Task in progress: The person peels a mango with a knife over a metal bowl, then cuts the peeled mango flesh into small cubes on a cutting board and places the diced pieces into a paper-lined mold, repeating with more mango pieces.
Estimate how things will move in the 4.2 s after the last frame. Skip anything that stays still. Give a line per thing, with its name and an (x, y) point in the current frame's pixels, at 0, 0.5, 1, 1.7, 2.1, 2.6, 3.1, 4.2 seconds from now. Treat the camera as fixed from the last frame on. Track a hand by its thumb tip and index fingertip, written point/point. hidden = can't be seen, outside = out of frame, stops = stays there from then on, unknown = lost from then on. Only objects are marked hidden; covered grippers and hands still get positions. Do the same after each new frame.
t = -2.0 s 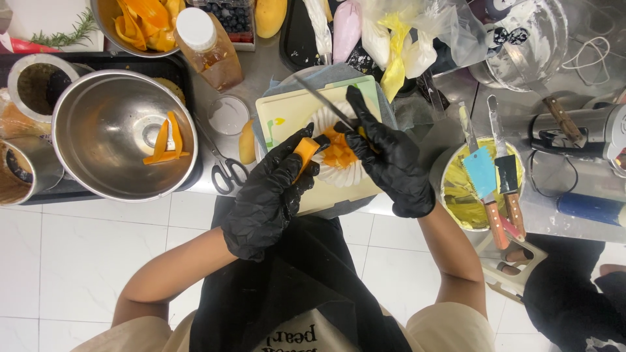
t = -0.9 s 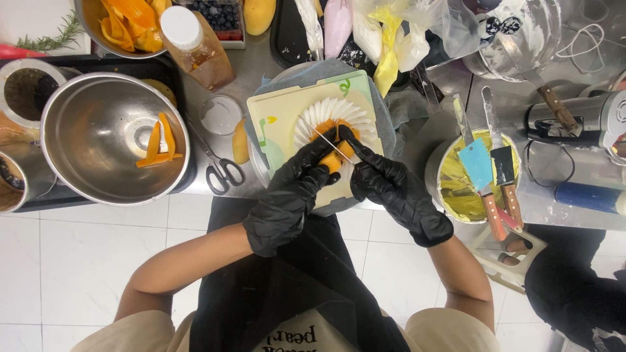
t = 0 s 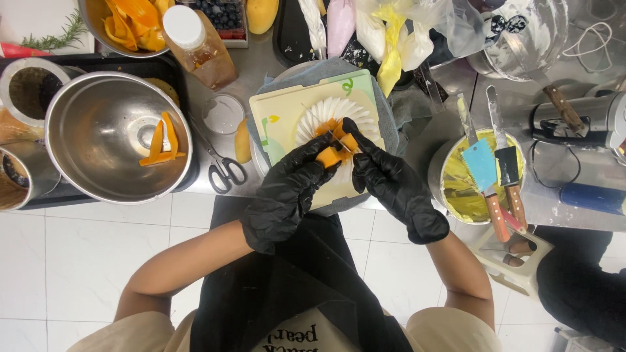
yellow-handled knife: (352, 156) (357, 109) (337, 126) (347, 168) (346, 164) (358, 150) (378, 125) (352, 170)
thick mango slice: (329, 156) (293, 152) (297, 149) (337, 150) (349, 159) (319, 146) (293, 138) (346, 151)
left hand: (318, 167)/(326, 142) (280, 164)/(290, 129) (284, 161)/(295, 131) (325, 165)/(333, 138) (339, 172)/(347, 160) (315, 155)/(320, 127) (288, 148)/(291, 114) (330, 159)/(342, 137)
right hand: (356, 162)/(350, 129) (354, 138)/(362, 100) (340, 143)/(345, 105) (368, 189)/(360, 160) (368, 185)/(362, 167) (382, 169)/(367, 145) (368, 161)/(382, 116) (367, 197)/(364, 168)

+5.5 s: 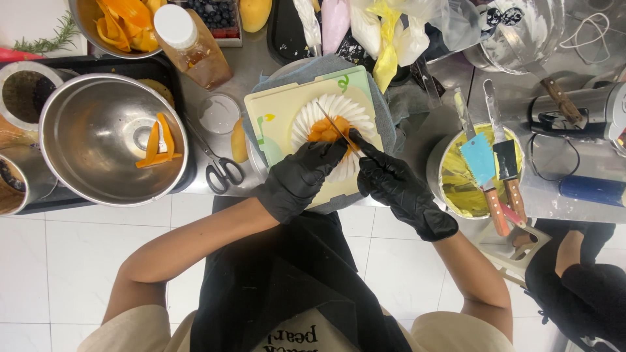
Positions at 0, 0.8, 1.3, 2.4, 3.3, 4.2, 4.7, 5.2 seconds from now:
yellow-handled knife: (353, 147) (366, 121) (378, 116) (416, 163) stops
left hand: (321, 167)/(343, 144) (326, 164)/(344, 130) (325, 162)/(341, 126) (358, 163)/(362, 108) (361, 145)/(371, 100) (356, 147)/(371, 111) (353, 146)/(373, 115) (189, 100)/(162, 45)
right hand: (365, 165)/(354, 139) (360, 141)/(377, 91) (371, 135)/(391, 95) (429, 185)/(429, 155) (427, 185)/(429, 158) (421, 183)/(423, 152) (424, 182)/(426, 156) (423, 183)/(423, 151)

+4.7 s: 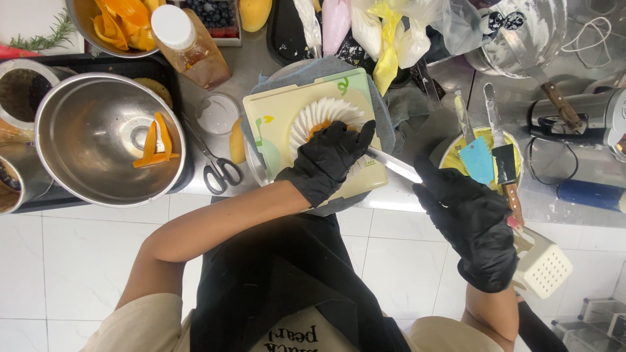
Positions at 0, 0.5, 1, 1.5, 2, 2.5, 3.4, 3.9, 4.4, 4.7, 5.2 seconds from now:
yellow-handled knife: (410, 174) (411, 174) (361, 193) (377, 183) (358, 185) (357, 165) (345, 175) (352, 167) (364, 152) (344, 178) (346, 172)
mango strip: (150, 141) (155, 135) (158, 132) (159, 123) (317, 167) (346, 167) (329, 157) (336, 167) (304, 150) (336, 159) (347, 166)
left hand: (351, 153)/(371, 124) (187, 104)/(161, 51) (163, 151)/(149, 134) (154, 137)/(149, 133) (307, 161)/(323, 175) (337, 161)/(344, 176) (315, 165)/(328, 162) (323, 184)/(331, 157) (294, 162)/(307, 142) (317, 174)/(324, 180) (333, 183)/(342, 177)
right hand: (419, 194)/(422, 168) (418, 194)/(419, 162) (377, 216)/(372, 191) (391, 212)/(388, 187) (373, 205)/(368, 153) (368, 181)/(376, 137) (359, 193)/(355, 155) (363, 179)/(356, 145) (375, 169)/(366, 133) (360, 196)/(355, 158) (357, 183)/(352, 156)

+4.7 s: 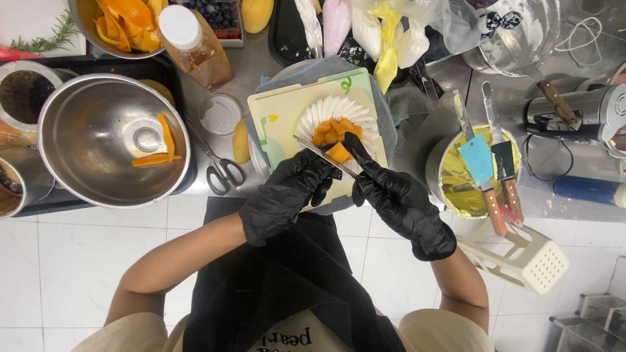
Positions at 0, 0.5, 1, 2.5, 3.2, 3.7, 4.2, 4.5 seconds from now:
yellow-handled knife: (347, 171) (349, 166) (360, 148) (349, 169) (343, 163) (364, 143) (321, 94) (318, 100)
mango strip: (337, 154) (348, 160) (289, 136) (337, 151) (350, 164) (362, 158) (297, 106) (290, 114)
left hand: (319, 168)/(327, 174) (335, 177)/(344, 172) (288, 143)/(299, 121) (318, 163)/(330, 150) (331, 186)/(340, 171) (351, 164)/(362, 141) (284, 84)/(307, 93) (273, 92)/(297, 99)
right hand: (363, 189)/(357, 151) (360, 177)/(354, 150) (372, 155)/(359, 131) (360, 185)/(356, 141) (363, 188)/(364, 149) (383, 167)/(376, 129) (368, 178)/(364, 143) (361, 173)/(353, 137)

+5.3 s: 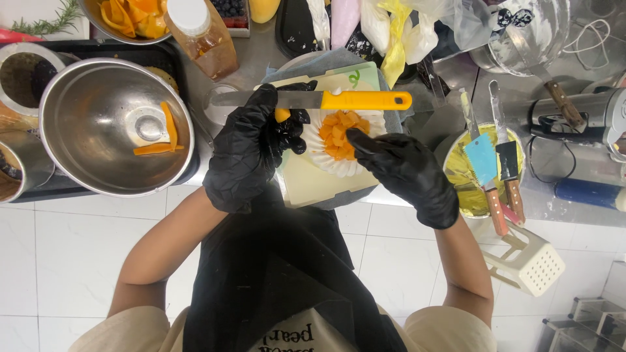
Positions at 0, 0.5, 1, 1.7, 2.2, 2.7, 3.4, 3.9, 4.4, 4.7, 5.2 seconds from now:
yellow-handled knife: (313, 100) (379, 107) (346, 141) (354, 132) (332, 136) (317, 145) (325, 141) (355, 162) (429, 164) (423, 166) (424, 166)
mango strip: (282, 114) (356, 128) hidden hidden hidden hidden hidden hidden hidden hidden hidden
mango strip: (156, 149) (156, 149) (156, 149) (156, 149) (156, 149) (156, 149) (156, 149) (181, 145) (169, 154) (160, 174) (164, 168)
left hand: (267, 89)/(294, 89) (342, 136)/(360, 125) (342, 132)/(350, 109) (336, 141)/(343, 110) (237, 104)/(227, 69) (69, 109)/(43, 89) (68, 127)/(45, 108) (187, 136)/(175, 132) (176, 160)/(172, 152) (175, 165)/(175, 166) (171, 180)/(171, 170)
right hand: (366, 160)/(354, 137) (396, 135)/(390, 101) (348, 153)/(347, 125) (353, 152)/(356, 129) (334, 153)/(334, 136) (330, 153)/(327, 136) (334, 153)/(335, 139) (352, 172)/(357, 150) (417, 181)/(430, 165) (409, 182)/(419, 167) (411, 182)/(422, 165)

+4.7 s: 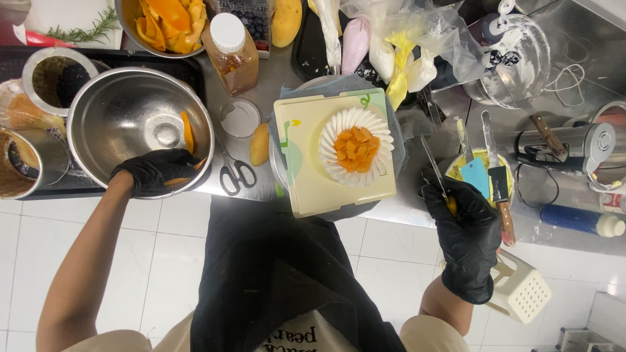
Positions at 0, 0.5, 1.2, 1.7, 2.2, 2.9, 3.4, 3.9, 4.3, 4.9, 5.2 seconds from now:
yellow-handled knife: (441, 183) (442, 183) (389, 190) (359, 182) (168, 160) (192, 162) (338, 154) (401, 157) (392, 174) (381, 154) (376, 148)
mango strip: (180, 179) (184, 173) (216, 141) (341, 167) (183, 151) (182, 156) (343, 152) (350, 140) (324, 144) (315, 149) (302, 149)
left hand: (196, 171)/(195, 173) (191, 185)/(190, 176) (207, 153)/(223, 144) (323, 182)/(335, 172) (180, 174)/(189, 171) (186, 170)/(189, 149) (333, 174)/(340, 171) (343, 145)/(354, 129) (317, 145)/(328, 133) (308, 150)/(319, 137) (296, 152)/(308, 138)
right hand: (428, 197)/(437, 183) (430, 197)/(440, 182) (392, 209)/(384, 170) (371, 195)/(357, 157) (202, 174)/(176, 138) (239, 171)/(208, 145) (357, 176)/(348, 136) (415, 166)/(397, 140) (400, 175)/(382, 146) (368, 168)/(393, 126) (365, 165)/(389, 116)

